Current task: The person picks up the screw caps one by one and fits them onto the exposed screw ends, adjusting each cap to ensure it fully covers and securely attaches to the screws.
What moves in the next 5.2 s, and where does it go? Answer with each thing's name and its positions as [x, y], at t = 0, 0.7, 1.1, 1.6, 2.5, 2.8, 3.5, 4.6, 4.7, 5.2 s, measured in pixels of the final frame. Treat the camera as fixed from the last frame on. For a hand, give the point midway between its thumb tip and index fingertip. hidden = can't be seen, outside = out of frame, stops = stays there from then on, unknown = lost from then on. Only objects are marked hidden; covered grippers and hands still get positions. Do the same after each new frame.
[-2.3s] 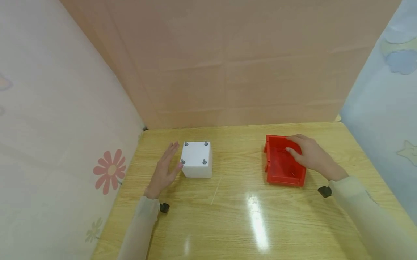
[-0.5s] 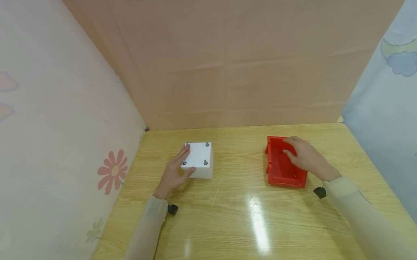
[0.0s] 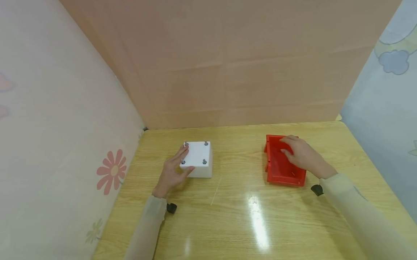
right hand: [286, 147] [285, 150] [287, 153] [291, 159] stops

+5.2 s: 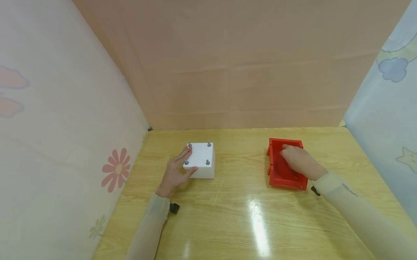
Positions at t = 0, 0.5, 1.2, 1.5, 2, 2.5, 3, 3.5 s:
small red screw cap: hidden hidden hidden [278, 149] [274, 146] [272, 144] [268, 144] [266, 144]
right hand: [292, 162] [291, 159] [286, 155] [284, 152] [280, 149] [277, 146] [273, 146] [270, 146]

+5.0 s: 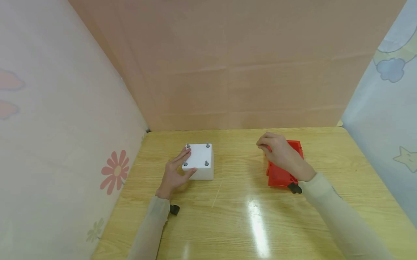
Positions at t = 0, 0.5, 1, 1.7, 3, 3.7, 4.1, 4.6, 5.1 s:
small red screw cap: [258, 147] [255, 147] [253, 146] [248, 147] [243, 148] [239, 149] [238, 149] stops
right hand: [263, 150] [260, 149] [257, 149] [253, 149] [247, 151] [243, 153] [242, 152] stops

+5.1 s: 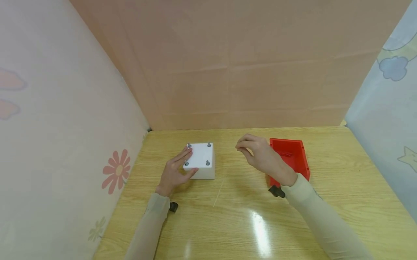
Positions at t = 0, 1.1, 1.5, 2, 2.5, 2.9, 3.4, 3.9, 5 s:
small red screw cap: [237, 149] [233, 149] [232, 150] [230, 150] [229, 150] [228, 151] [226, 152] [225, 152] [222, 152]
right hand: [241, 151] [236, 152] [235, 152] [233, 152] [232, 152] [231, 153] [228, 154] [227, 154] [225, 155]

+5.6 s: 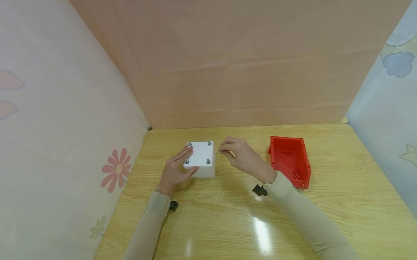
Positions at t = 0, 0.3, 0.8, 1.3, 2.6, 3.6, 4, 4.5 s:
small red screw cap: [220, 152] [219, 153] [216, 154] [215, 154] [212, 156] [210, 157] stops
right hand: [223, 155] [221, 156] [219, 156] [217, 156] [214, 158] stops

